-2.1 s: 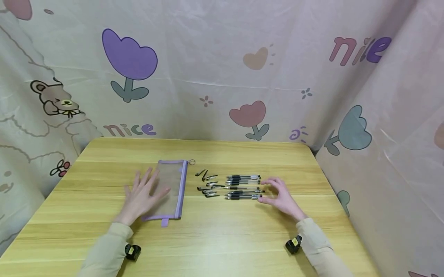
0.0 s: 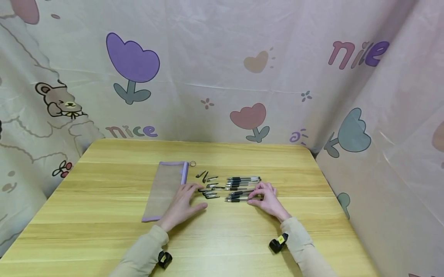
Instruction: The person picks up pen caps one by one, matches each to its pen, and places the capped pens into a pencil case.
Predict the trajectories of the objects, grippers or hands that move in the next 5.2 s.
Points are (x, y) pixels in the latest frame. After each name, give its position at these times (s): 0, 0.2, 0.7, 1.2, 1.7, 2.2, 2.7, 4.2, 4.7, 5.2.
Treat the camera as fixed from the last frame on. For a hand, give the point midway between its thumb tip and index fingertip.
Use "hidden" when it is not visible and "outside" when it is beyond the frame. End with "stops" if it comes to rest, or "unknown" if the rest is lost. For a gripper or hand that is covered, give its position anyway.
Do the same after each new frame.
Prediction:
left hand: (200, 197) (203, 198) (205, 199) (207, 199) (206, 200) (206, 200) (204, 202) (207, 200) (210, 201) (212, 202)

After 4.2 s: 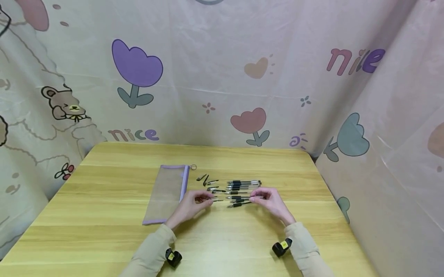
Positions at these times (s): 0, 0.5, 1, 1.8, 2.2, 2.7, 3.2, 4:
clear gel pen with black grip: (245, 197) (244, 198) (243, 200) (243, 200) (241, 201) (237, 205) stops
clear pen cap with black clip: (216, 200) (217, 201) (219, 201) (219, 201) (220, 203) (218, 207) stops
left hand: (208, 202) (211, 203) (213, 204) (213, 204) (215, 206) (213, 211) stops
right hand: (246, 200) (246, 201) (244, 202) (244, 202) (242, 204) (240, 209) stops

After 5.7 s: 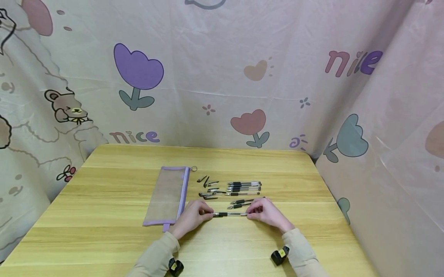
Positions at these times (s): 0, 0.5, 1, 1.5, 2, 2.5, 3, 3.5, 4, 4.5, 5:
clear gel pen with black grip: (246, 204) (246, 204) (246, 204) (245, 204) (245, 204) (246, 203) (247, 202) (249, 200) (250, 196) stops
left hand: (209, 217) (209, 209) (209, 209) (209, 211) (208, 210) (207, 209) (205, 204) (204, 199) stops
right hand: (242, 218) (247, 207) (246, 207) (246, 207) (245, 207) (245, 206) (247, 206) (250, 203) (252, 200) stops

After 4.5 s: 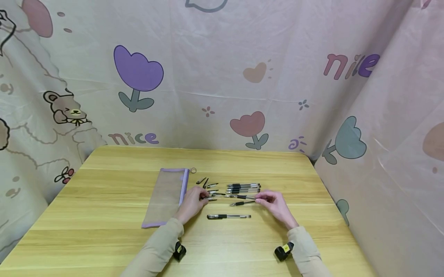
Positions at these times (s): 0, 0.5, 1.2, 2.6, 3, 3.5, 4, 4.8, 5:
clear gel pen with black grip: (250, 198) (250, 197) (251, 194) (242, 201) (241, 201) (240, 202) (237, 204) (235, 207) (235, 207)
clear pen cap with black clip: (210, 200) (210, 200) (210, 199) (217, 201) (218, 202) (220, 203) (219, 204) (216, 207) (216, 207)
left hand: (203, 201) (203, 202) (204, 201) (211, 204) (211, 204) (213, 205) (213, 208) stops
right hand: (252, 201) (252, 200) (254, 199) (245, 203) (244, 204) (243, 205) (239, 207) (237, 210) (237, 210)

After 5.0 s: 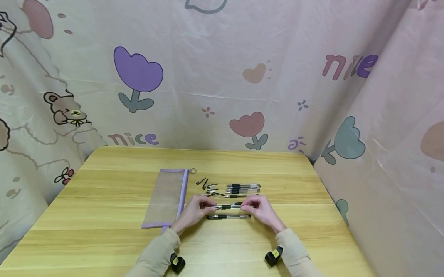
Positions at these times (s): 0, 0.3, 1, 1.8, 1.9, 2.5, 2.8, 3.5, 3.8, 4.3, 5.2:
left hand: (212, 211) (212, 211) (210, 212) (211, 209) (210, 208) (208, 211) (208, 211) (208, 211) (207, 205) (205, 202) (204, 202)
right hand: (237, 210) (236, 210) (235, 211) (236, 210) (236, 209) (240, 213) (240, 213) (241, 212) (249, 203) stops

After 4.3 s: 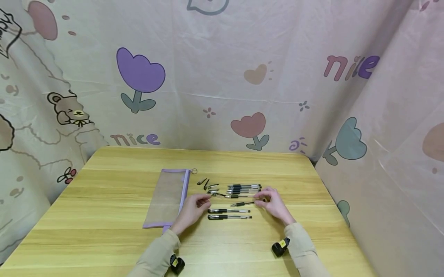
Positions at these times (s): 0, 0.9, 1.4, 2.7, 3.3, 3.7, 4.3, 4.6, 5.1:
left hand: (206, 202) (205, 202) (204, 202) (202, 198) (210, 199) (214, 197) (214, 198) (212, 197) (210, 199)

